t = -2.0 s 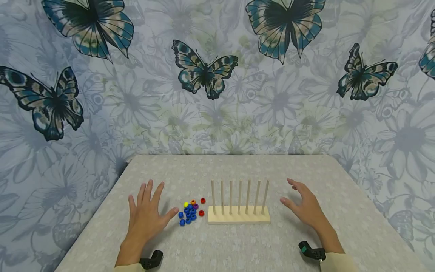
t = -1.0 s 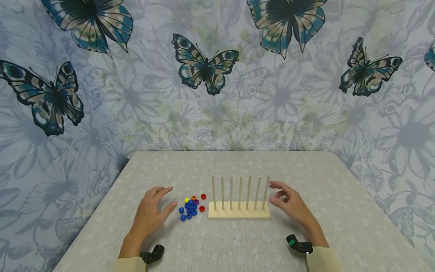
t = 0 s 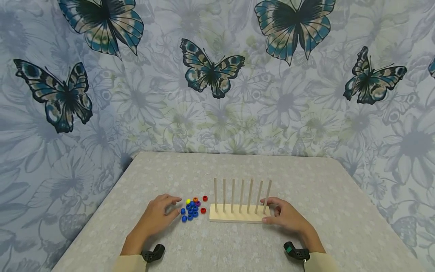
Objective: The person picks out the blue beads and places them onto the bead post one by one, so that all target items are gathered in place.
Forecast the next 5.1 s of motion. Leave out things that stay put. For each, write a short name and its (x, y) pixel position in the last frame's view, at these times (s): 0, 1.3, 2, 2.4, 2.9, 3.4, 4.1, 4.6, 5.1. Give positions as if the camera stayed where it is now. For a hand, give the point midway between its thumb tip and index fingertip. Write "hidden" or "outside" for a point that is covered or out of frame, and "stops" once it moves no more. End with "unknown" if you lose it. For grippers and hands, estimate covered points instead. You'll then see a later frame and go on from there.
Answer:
blue bead: (183, 211) (183, 211) (183, 205) (180, 200) (177, 192) (179, 189) (186, 180) (197, 169) (207, 167)
left hand: (176, 204) (178, 211) (178, 206) (175, 201) (172, 195) (174, 190) (181, 180) (192, 170) (202, 168)

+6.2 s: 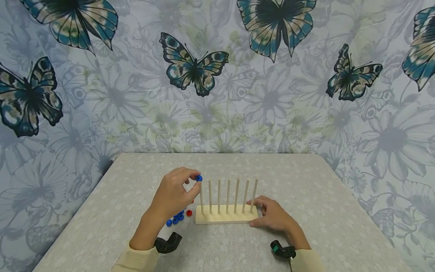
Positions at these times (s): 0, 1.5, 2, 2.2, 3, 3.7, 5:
blue bead: (199, 178) (200, 180) (201, 180) (201, 188) (202, 212) stops
left hand: (194, 180) (197, 181) (197, 181) (196, 181) (187, 176) (178, 181) (165, 208)

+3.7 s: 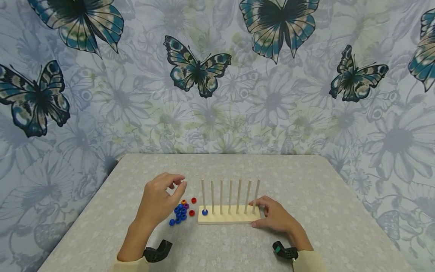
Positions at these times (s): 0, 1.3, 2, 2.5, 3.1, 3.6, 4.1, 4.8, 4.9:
left hand: (181, 182) (168, 208) (168, 221) (167, 223) (168, 224) (168, 224) (167, 225) (166, 220) (166, 218)

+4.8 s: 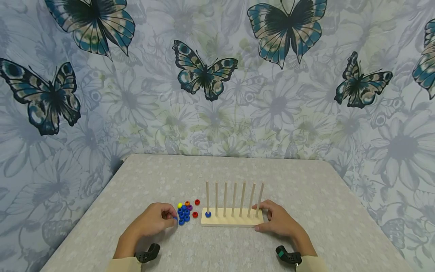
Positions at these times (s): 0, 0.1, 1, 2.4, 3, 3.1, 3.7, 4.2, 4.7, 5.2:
blue bead: (175, 219) (175, 216) (169, 194) (177, 187) (181, 178) (184, 176) (198, 169) (198, 169) (204, 173) (208, 177)
left hand: (170, 220) (170, 218) (165, 194) (173, 188) (177, 178) (180, 177) (194, 169) (194, 170) (200, 174) (204, 177)

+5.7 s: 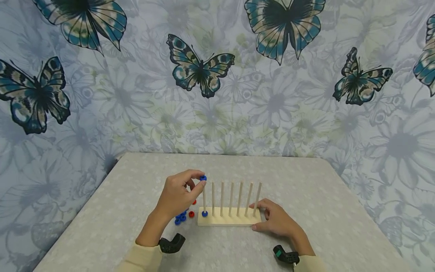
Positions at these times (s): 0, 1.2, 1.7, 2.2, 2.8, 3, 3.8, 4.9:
blue bead: (203, 178) (203, 182) (203, 182) (205, 212) stops
left hand: (200, 180) (200, 183) (200, 184) (199, 184) (196, 182) (193, 182) (179, 190) (170, 196)

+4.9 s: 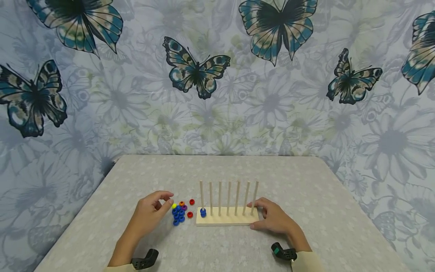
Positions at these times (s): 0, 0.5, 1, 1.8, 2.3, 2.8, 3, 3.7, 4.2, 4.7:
left hand: (168, 197) (171, 201) (171, 217) (170, 222) (171, 224) (172, 224) (172, 225) (171, 225) (170, 226) (168, 220)

